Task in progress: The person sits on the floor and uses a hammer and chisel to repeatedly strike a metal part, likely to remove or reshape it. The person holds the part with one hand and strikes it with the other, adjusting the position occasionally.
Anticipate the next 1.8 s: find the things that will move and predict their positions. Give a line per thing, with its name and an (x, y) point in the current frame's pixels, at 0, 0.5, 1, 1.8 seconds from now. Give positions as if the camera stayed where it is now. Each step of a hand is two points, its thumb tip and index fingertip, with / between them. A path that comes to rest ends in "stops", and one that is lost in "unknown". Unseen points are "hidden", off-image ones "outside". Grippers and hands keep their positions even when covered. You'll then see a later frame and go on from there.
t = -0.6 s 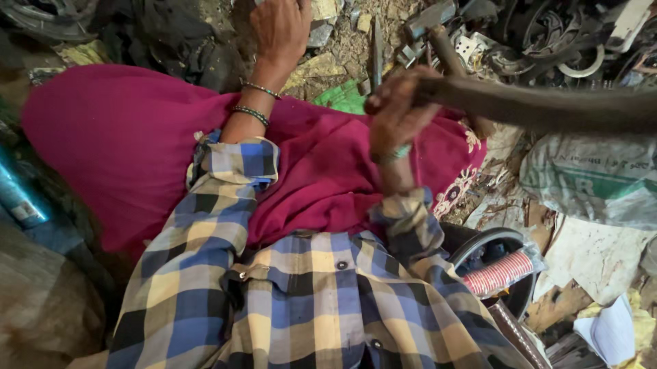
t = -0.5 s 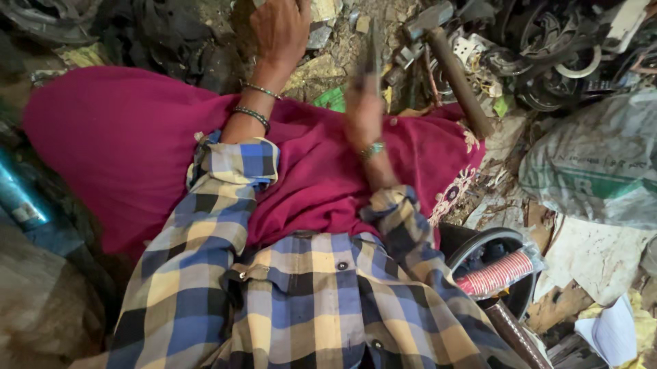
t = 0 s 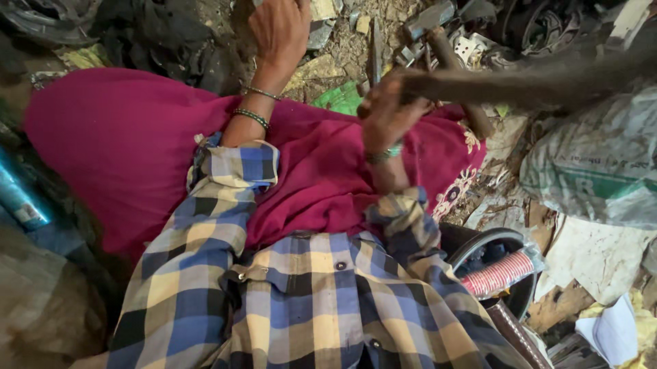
long wooden-handled hammer: (524, 87) (531, 102) (521, 55) (349, 47)
right hand: (381, 81)/(389, 71) (396, 83)/(398, 78) (392, 85)/(398, 74) (353, 83)/(360, 78)

